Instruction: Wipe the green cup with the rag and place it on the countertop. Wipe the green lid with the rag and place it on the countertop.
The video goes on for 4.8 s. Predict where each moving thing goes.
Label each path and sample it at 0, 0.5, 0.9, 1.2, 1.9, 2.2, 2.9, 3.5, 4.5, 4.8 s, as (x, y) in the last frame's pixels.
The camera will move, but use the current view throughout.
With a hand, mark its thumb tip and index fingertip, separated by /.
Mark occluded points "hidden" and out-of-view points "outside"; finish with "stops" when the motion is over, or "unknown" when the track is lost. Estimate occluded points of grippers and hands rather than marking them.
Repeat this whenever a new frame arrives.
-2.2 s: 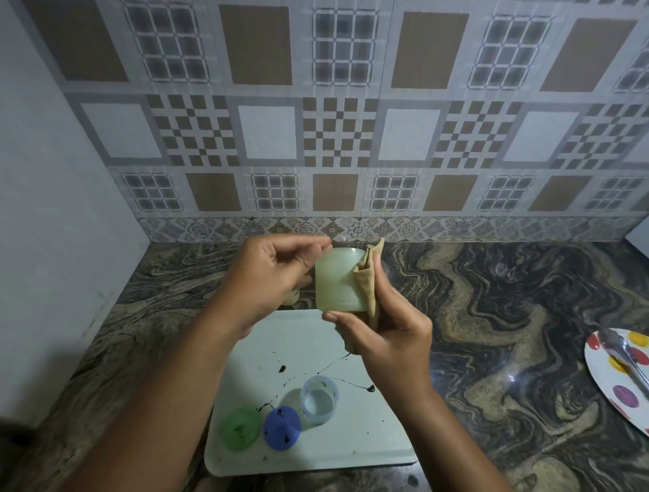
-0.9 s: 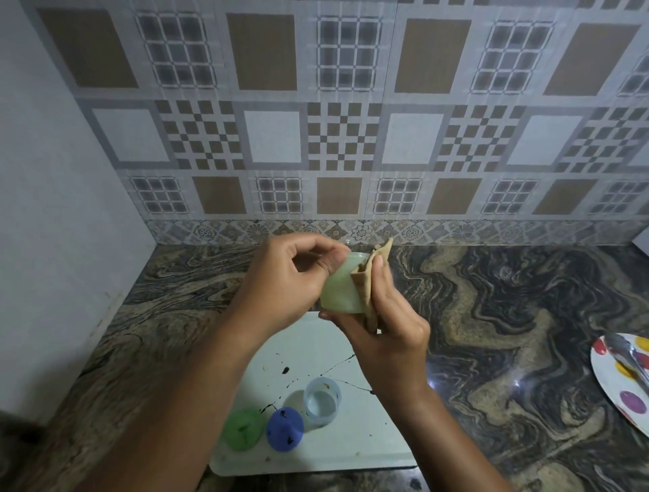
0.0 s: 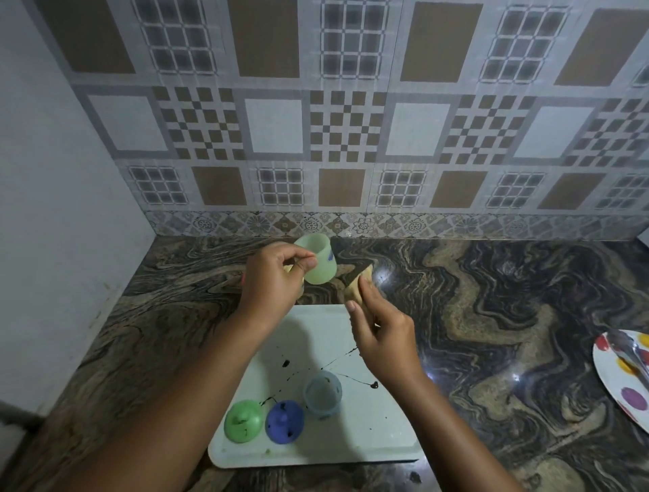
translucent green cup: (317, 259) (327, 265) (323, 276) stops
green lid with knob: (244, 420) (244, 420) (244, 420) (244, 420) (244, 420) (244, 420) (250, 417) (261, 355) (283, 341) (281, 332)
tan rag: (358, 287) (360, 266) (351, 271) (349, 274) (307, 305) (263, 355) (264, 398) (277, 381) (304, 318) (306, 319)
left hand: (312, 260)/(312, 256) (328, 272)/(324, 275) (323, 281)/(319, 287) (327, 283)/(324, 277) (261, 311)/(261, 297) (248, 378)/(248, 364) (240, 419)/(239, 404) (241, 366)/(248, 352) (270, 346)/(288, 326) (280, 348)/(292, 319)
right hand: (351, 305)/(361, 278) (352, 269)/(359, 257) (348, 273)/(355, 262) (347, 275)/(355, 263) (304, 296)/(297, 290) (261, 364)/(261, 349) (259, 407)/(263, 384) (284, 350)/(262, 350) (305, 335)/(299, 311) (305, 337)/(298, 311)

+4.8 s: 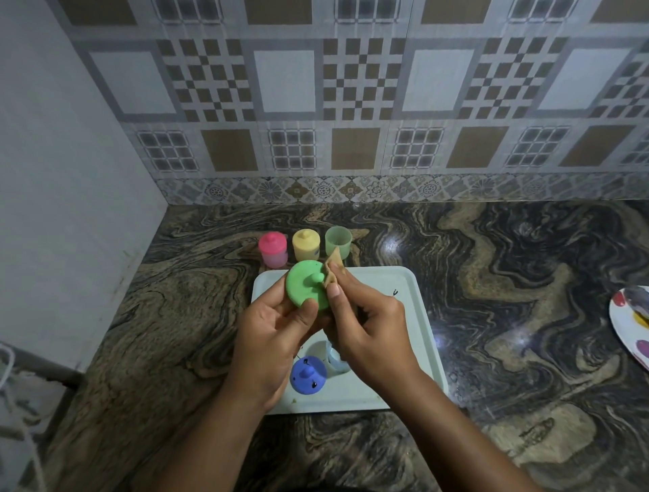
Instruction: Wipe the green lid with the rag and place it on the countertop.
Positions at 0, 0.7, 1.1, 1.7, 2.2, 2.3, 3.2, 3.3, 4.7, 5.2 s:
tan rag: (333, 271) (338, 262) (331, 270) (333, 264) (335, 262) (334, 262) (338, 255) (333, 258) (338, 261) (334, 268)
left hand: (310, 297)/(319, 271) (313, 283)/(320, 271) (299, 284)/(298, 259) (303, 291)/(301, 264) (308, 293)/(303, 264) (318, 298)/(304, 259) (303, 286)/(305, 259) (321, 295)/(303, 257) (308, 294)/(304, 261) (304, 293)/(303, 265)
right hand: (333, 287)/(324, 264) (341, 275)/(331, 255) (331, 284)/(326, 257) (334, 277)/(329, 255) (336, 271)/(325, 255) (335, 274)/(327, 254) (339, 267)/(329, 250) (334, 273)/(326, 253) (340, 275)/(332, 252) (335, 284)/(330, 257)

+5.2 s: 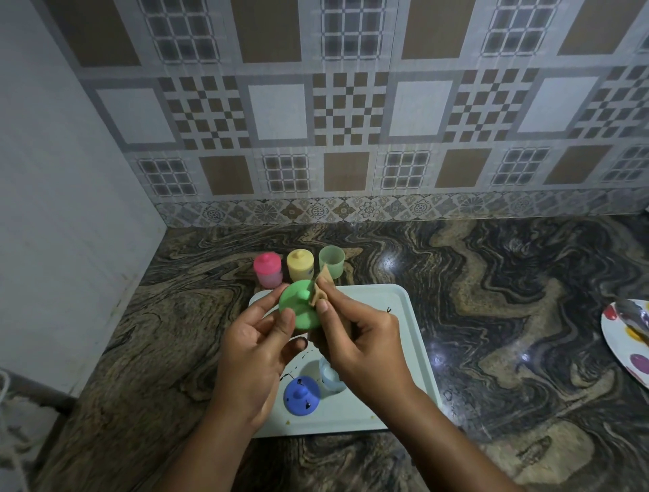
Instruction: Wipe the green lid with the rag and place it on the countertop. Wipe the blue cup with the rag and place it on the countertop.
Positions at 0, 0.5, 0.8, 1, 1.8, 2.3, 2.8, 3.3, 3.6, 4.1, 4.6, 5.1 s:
green lid with knob: (300, 304) (309, 315) (304, 311) (305, 311) (317, 274) (332, 250) stops
translucent blue cup: (332, 376) (332, 376) (332, 376) (332, 376) (332, 376) (332, 376) (332, 376) (332, 376) (332, 376) (336, 365) (329, 373) (344, 323)
tan rag: (320, 287) (324, 291) (330, 287) (335, 289) (353, 249) (361, 237) (362, 238) (366, 251) (380, 278) (380, 355) (377, 370) (373, 335)
left hand: (292, 313)/(292, 285) (311, 318)/(310, 296) (300, 311)/(298, 295) (298, 313)/(297, 301) (315, 272)/(310, 267) (330, 245)/(325, 242) (333, 252)/(328, 249) (336, 243)/(327, 227) (322, 273)/(319, 261) (340, 387)/(335, 367) (321, 373)/(328, 372) (330, 302)/(333, 299)
right hand: (321, 303)/(317, 277) (325, 301)/(321, 278) (334, 294)/(330, 274) (338, 294)/(336, 271) (348, 272)/(347, 252) (355, 249)/(358, 238) (357, 246)/(359, 239) (368, 245)/(369, 241) (377, 280)/(373, 259) (389, 355)/(370, 327) (374, 356)/(371, 367) (337, 370)/(347, 321)

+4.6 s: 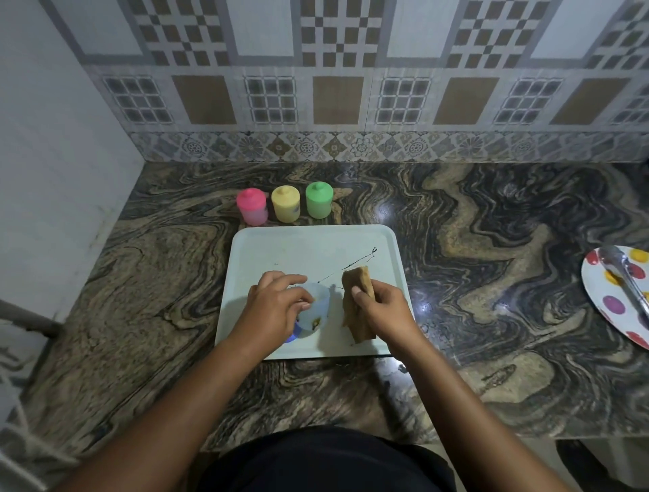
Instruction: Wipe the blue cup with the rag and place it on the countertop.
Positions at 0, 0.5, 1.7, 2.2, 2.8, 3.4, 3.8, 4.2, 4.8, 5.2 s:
translucent blue cup: (311, 306) (325, 254) (343, 222) (341, 225) (340, 225) (348, 224) (343, 225) (344, 223) (352, 213) (345, 210)
tan rag: (357, 302) (352, 261) (377, 225) (373, 225) (367, 220) (382, 224) (371, 222) (370, 217) (388, 214) (376, 211)
left hand: (302, 304)/(309, 303) (308, 228)/(311, 225) (324, 194)/(331, 187) (322, 193)/(324, 192) (338, 197)/(333, 195) (339, 182)/(340, 179) (344, 195)/(340, 187) (338, 198)/(331, 191) (347, 183)/(345, 173) (343, 170)/(341, 167)
right hand: (355, 289)/(352, 300) (313, 294)/(325, 248) (332, 251)/(343, 235) (318, 256)/(348, 218) (321, 257)/(362, 203) (333, 251)/(359, 228) (323, 255)/(357, 212) (319, 249)/(344, 206) (336, 244)/(364, 215) (338, 229)/(372, 193)

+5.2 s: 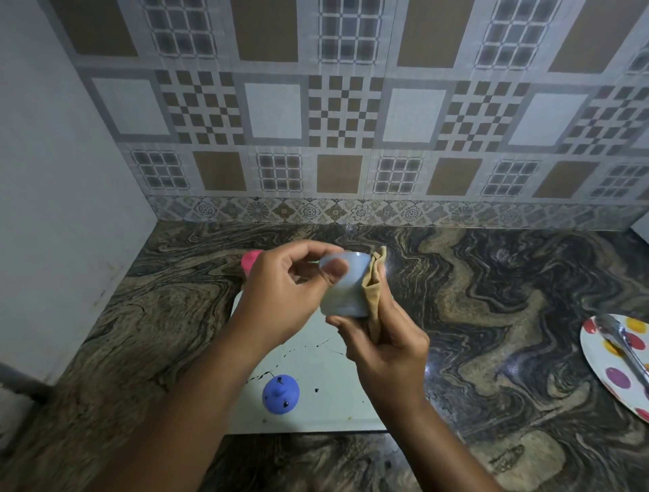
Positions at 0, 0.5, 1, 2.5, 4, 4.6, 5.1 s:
translucent blue cup: (345, 285) (347, 287) (352, 285) (354, 280) (328, 273) (341, 274) (344, 281)
tan rag: (373, 290) (379, 292) (386, 290) (387, 288) (362, 292) (374, 279) (375, 282)
left hand: (342, 257)/(341, 250) (338, 259)/(341, 255) (330, 249)/(343, 247) (336, 256)/(343, 247) (305, 256)/(311, 265) (322, 241)/(331, 231) (325, 251)/(339, 246)
right hand: (337, 309)/(369, 271) (331, 320)/(367, 268) (339, 311)/(371, 271) (343, 314)/(370, 278) (377, 278)/(367, 257) (336, 302)/(379, 254) (332, 311)/(383, 257)

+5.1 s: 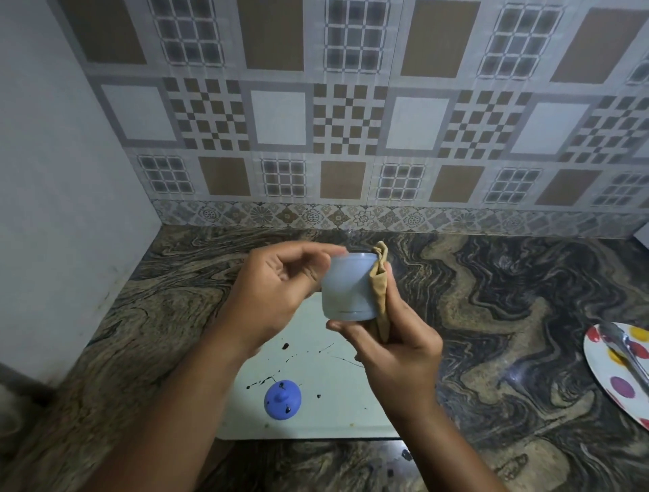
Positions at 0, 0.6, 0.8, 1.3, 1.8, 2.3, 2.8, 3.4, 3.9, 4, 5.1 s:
translucent blue cup: (349, 287) (346, 285) (353, 284) (349, 295) (354, 286) (350, 282) (341, 290) (328, 274) (342, 268) (348, 265) (360, 266)
tan rag: (379, 288) (373, 289) (382, 289) (378, 295) (386, 291) (376, 286) (361, 286) (350, 300) (373, 272) (374, 266) (380, 277)
left hand: (330, 257)/(344, 252) (333, 265)/(341, 251) (341, 260)/(344, 239) (337, 263)/(346, 256) (333, 256)/(343, 248) (334, 255)/(342, 245) (328, 264)/(337, 257) (325, 277)/(325, 274) (340, 280)/(344, 279) (345, 276)/(347, 277) (350, 267)/(348, 258)
right hand: (337, 317)/(387, 263) (331, 320)/(379, 266) (339, 317)/(389, 261) (333, 324)/(385, 265) (345, 314)/(395, 262) (344, 312)/(394, 264) (327, 316)/(373, 267) (346, 326)/(352, 293) (368, 278)/(378, 263) (369, 271)/(379, 258) (384, 266)/(383, 259)

